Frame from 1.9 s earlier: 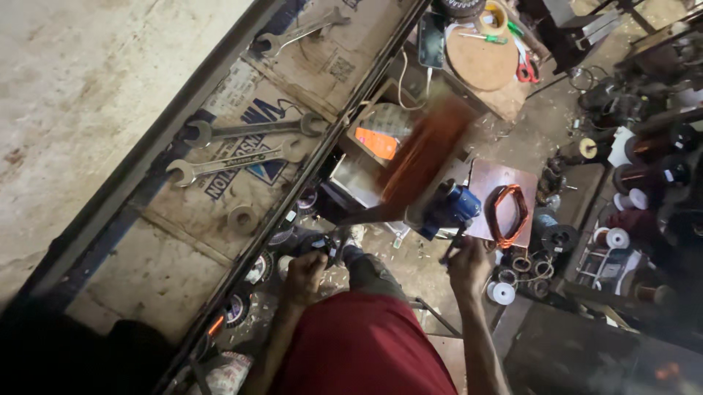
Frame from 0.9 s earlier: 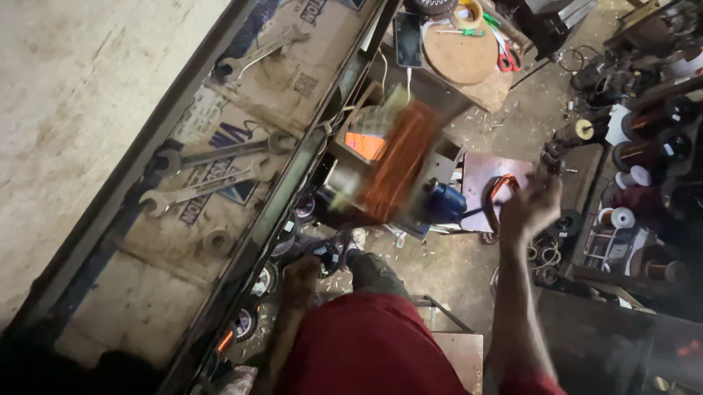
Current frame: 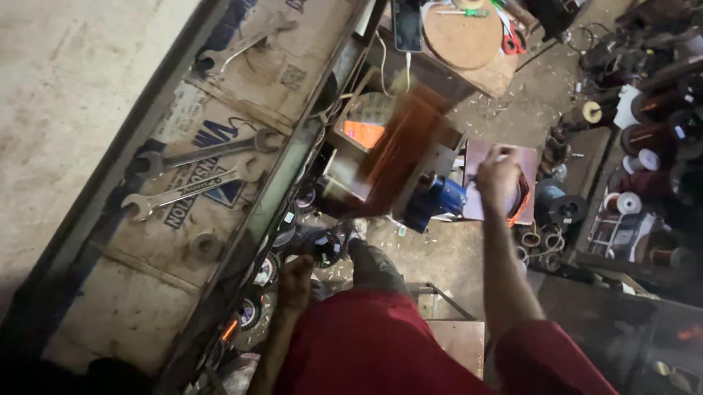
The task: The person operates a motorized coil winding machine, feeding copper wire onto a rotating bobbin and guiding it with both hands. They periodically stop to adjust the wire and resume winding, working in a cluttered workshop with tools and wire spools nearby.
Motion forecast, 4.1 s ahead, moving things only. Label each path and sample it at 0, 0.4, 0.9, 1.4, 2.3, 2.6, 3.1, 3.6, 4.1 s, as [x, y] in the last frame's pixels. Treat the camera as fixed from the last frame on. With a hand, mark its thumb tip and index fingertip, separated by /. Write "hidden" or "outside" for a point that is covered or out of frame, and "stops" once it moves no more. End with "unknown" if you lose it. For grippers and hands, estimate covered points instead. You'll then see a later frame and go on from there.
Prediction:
winding machine crank handle: [475, 179] [460, 237] [450, 222] [477, 181] [472, 213] [470, 226] [444, 231] [471, 181] [481, 221]
left hand: [311, 259]/[305, 276] [313, 258]/[314, 270] [311, 257]/[305, 275] [313, 254]/[314, 268] [310, 257]/[306, 275] [311, 256]/[315, 268] [310, 258]/[304, 275] [311, 260]/[311, 267] [313, 257]/[317, 268]
right hand: [494, 151]/[502, 154] [496, 220]/[499, 218] [450, 203]/[461, 197] [513, 153]/[513, 155] [455, 195]/[453, 196] [518, 207]/[505, 216] [454, 219]/[452, 222] [486, 163]/[480, 172] [522, 195]/[508, 198]

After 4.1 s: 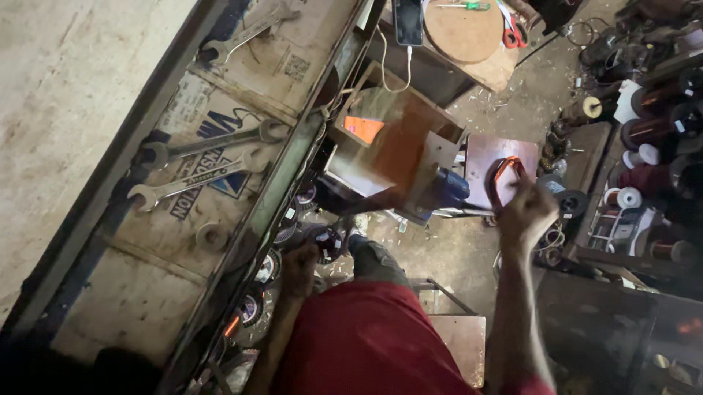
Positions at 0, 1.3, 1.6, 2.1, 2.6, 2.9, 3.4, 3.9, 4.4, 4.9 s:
winding former with copper wire coil: [403, 148] [402, 139] [402, 145] [400, 145] [401, 146] [406, 139] [403, 150] [409, 162] [410, 131] [400, 160]
winding machine crank handle: [483, 211] [446, 235] [479, 185] [451, 235] [465, 192] [444, 231] [480, 169] [463, 200] [448, 228] [481, 216]
left hand: [316, 248]/[319, 259] [316, 246]/[318, 262] [316, 246]/[313, 265] [318, 247]/[317, 264] [318, 244]/[316, 262] [320, 244]/[318, 261] [320, 241]/[324, 253] [329, 227]/[326, 246] [339, 210]/[331, 231] [328, 275]/[330, 270]
right hand: [524, 183]/[509, 187] [470, 220]/[463, 224] [525, 148]/[512, 155] [497, 218]/[482, 222] [471, 172]/[469, 175] [472, 217]/[463, 223] [517, 144]/[502, 157] [460, 185]/[462, 189] [477, 212]/[466, 217] [327, 267]/[319, 270]

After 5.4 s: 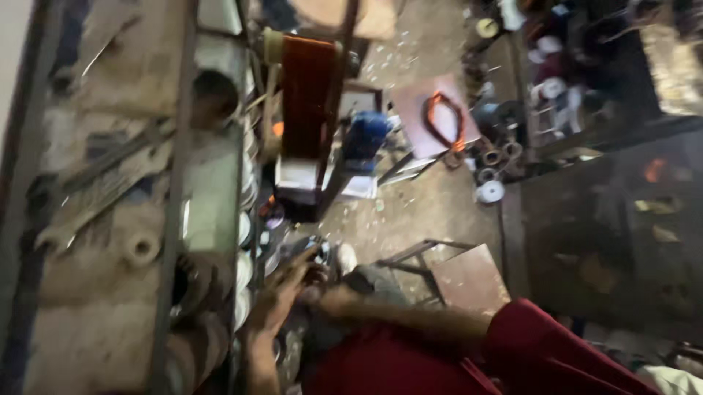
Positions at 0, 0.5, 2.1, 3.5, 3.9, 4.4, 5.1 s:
winding former with copper wire coil: [309, 101] [309, 101] [309, 101] [309, 101] [306, 107] [300, 117] [301, 112]
left hand: [303, 277]/[314, 269] [302, 284]/[306, 274] [275, 290]/[297, 285] [310, 335]/[308, 322] [276, 312]/[278, 307] [269, 369]/[266, 361] [276, 203]/[277, 197]
right hand: [317, 322]/[308, 308] [321, 343]/[305, 327] [318, 342]/[303, 332] [314, 292]/[307, 262] [338, 243]/[320, 244] [319, 192]/[312, 201] [322, 194]/[316, 213]

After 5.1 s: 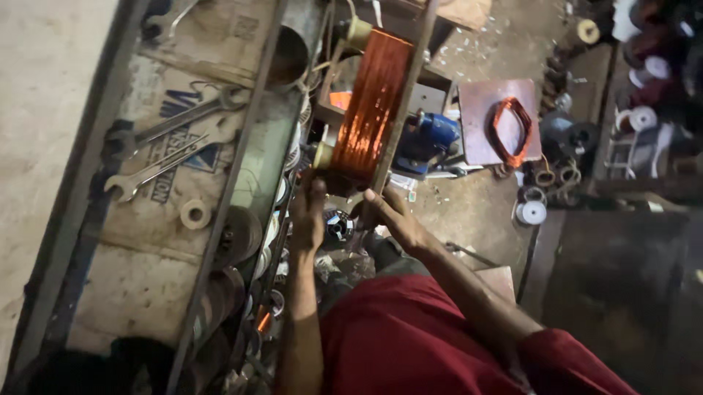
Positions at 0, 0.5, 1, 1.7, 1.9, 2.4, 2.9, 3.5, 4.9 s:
winding former with copper wire coil: [372, 106] [382, 104] [379, 93] [379, 104] stops
left hand: [321, 184]/[323, 178] [322, 213]/[327, 216] [295, 185]/[287, 172] [285, 63]/[275, 65] [289, 73]/[279, 72] [299, 76]/[288, 74] [300, 61]/[287, 57] [466, 135]/[463, 118] [408, 180]/[408, 172]
right hand: [370, 193]/[358, 207] [390, 175]/[376, 184] [371, 180]/[367, 175] [479, 32]/[472, 45] [388, 17]/[390, 26] [304, 42]/[299, 36] [363, 7]/[367, 13] [513, 112]/[508, 116] [436, 184]/[432, 177]

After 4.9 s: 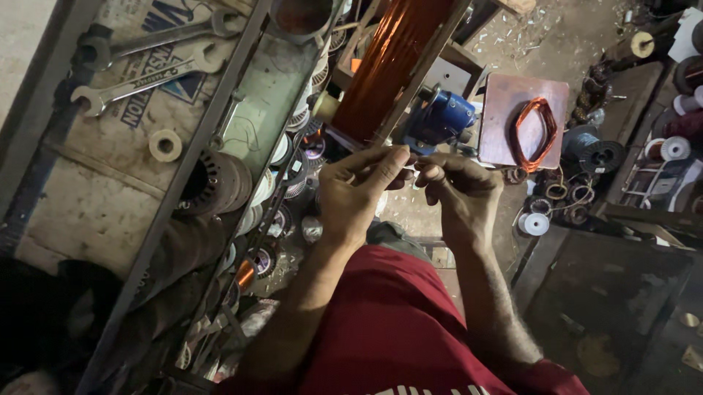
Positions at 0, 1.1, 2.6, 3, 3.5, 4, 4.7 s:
left hand: [398, 156]/[401, 148] [298, 199]/[301, 190] [357, 33]/[357, 19] [388, 37]/[387, 13] [374, 34]/[386, 24] [371, 30]/[378, 31] [379, 17]/outside
right hand: [428, 168]/[426, 160] [327, 34]/[330, 35] [479, 127]/[483, 122] [430, 41]/[432, 34] [404, 43]/[408, 37] [390, 43]/[393, 35] [379, 38]/[392, 10]

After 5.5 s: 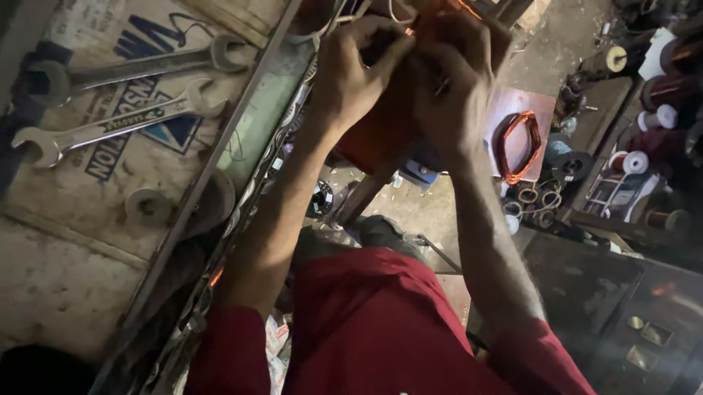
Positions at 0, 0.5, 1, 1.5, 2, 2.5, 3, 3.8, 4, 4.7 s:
winding former with copper wire coil: [401, 97] [406, 97] [411, 86] [415, 88] [409, 89] [409, 108] [414, 94] [407, 91] [411, 88] [423, 92]
winding machine crank handle: hidden hidden hidden [454, 177] [456, 175] [467, 182] [517, 134] [453, 189] [462, 195] [486, 135]
left hand: [407, 43]/[404, 30] [405, 49]/[405, 33] [359, 94]/[352, 68] [304, 198]/[310, 210] [277, 232]/[281, 239] [286, 225]/[285, 241] [287, 217]/[288, 231] [282, 223]/[285, 238] [289, 219]/[288, 237] [292, 214]/[297, 225]
right hand: [423, 62]/[427, 48] [421, 69]/[423, 49] [534, 118]/[528, 116] [420, 167]/[467, 155] [426, 175]/[477, 164] [449, 212]/[470, 197] [528, 128]/[517, 122] [438, 204]/[435, 202] [461, 203]/[462, 210] [483, 138]/[477, 135]

